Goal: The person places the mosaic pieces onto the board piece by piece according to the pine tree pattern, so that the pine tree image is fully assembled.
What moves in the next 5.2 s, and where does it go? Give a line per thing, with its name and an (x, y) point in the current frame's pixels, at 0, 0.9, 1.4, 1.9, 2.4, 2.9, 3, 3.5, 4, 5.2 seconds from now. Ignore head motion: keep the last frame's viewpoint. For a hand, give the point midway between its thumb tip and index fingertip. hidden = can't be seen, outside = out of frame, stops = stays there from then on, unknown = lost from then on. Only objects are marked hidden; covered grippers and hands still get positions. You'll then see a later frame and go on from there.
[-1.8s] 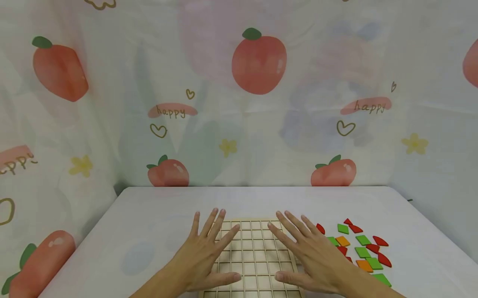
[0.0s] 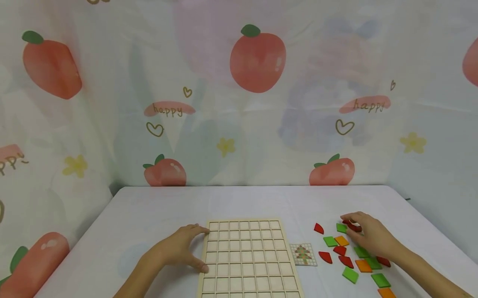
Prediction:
red triangle mosaic piece: (346, 221) (349, 220) (350, 220) (325, 214) (285, 219) (262, 222) (258, 223) (246, 224) stops
right hand: (350, 225) (350, 225) (348, 224) (322, 219) (288, 222) (264, 226) (262, 227) (252, 225) (250, 230) (287, 229)

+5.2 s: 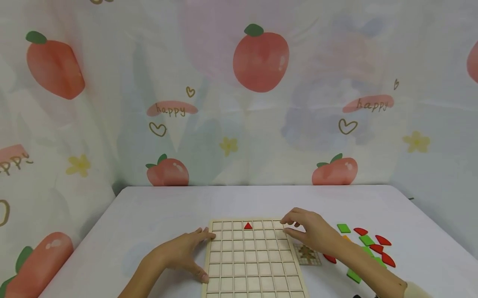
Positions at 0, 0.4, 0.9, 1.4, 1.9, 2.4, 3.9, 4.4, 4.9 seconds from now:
green square mosaic piece: (334, 241) (334, 241) (334, 241) (334, 241) (331, 241) (318, 235) (249, 236) stops
right hand: (291, 228) (307, 232) (329, 235) (337, 243) (338, 243) (326, 236) (260, 237) stops

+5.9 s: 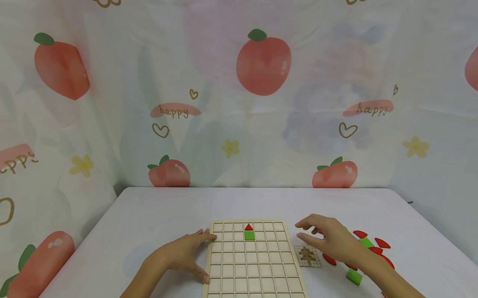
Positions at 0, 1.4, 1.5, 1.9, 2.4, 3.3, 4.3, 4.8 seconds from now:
red quarter-circle mosaic piece: hidden (320, 229) (321, 229) (315, 231) (293, 231) (263, 234) stops
right hand: (305, 231) (323, 231) (323, 231) (318, 232) (299, 232) (267, 234) (287, 233) (316, 245)

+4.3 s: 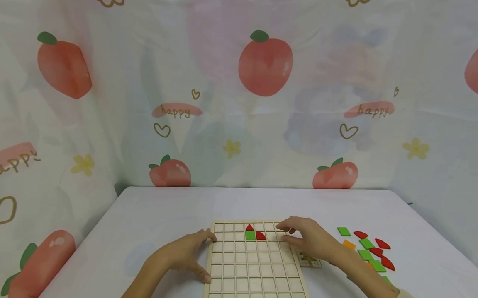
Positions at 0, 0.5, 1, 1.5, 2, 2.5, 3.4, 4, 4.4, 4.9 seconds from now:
red quarter-circle mosaic piece: (330, 260) (330, 260) (330, 260) (332, 256) (334, 260) (331, 259) (302, 245) (273, 239) (258, 238) (242, 236)
right hand: (288, 233) (317, 245) (334, 259) (332, 256) (340, 259) (338, 260) (312, 246) (284, 240) (268, 239) (254, 237)

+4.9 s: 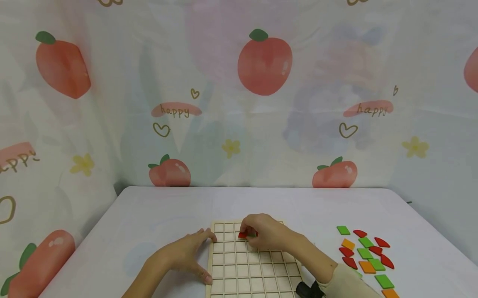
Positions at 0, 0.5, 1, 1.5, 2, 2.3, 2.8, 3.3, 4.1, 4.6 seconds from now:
right hand: (254, 237) (252, 238) (266, 234) (284, 239) (300, 239) (314, 239) (335, 243) (351, 247) (352, 246) (343, 243)

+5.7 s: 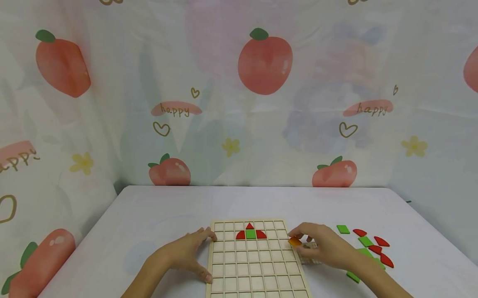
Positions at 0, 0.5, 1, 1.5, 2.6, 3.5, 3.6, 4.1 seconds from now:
orange square mosaic piece: (295, 243) (272, 246) (259, 244) (252, 244) stops
right hand: (299, 242) (278, 248) (265, 245) (260, 246) (285, 233) (321, 232) (326, 232) (350, 235)

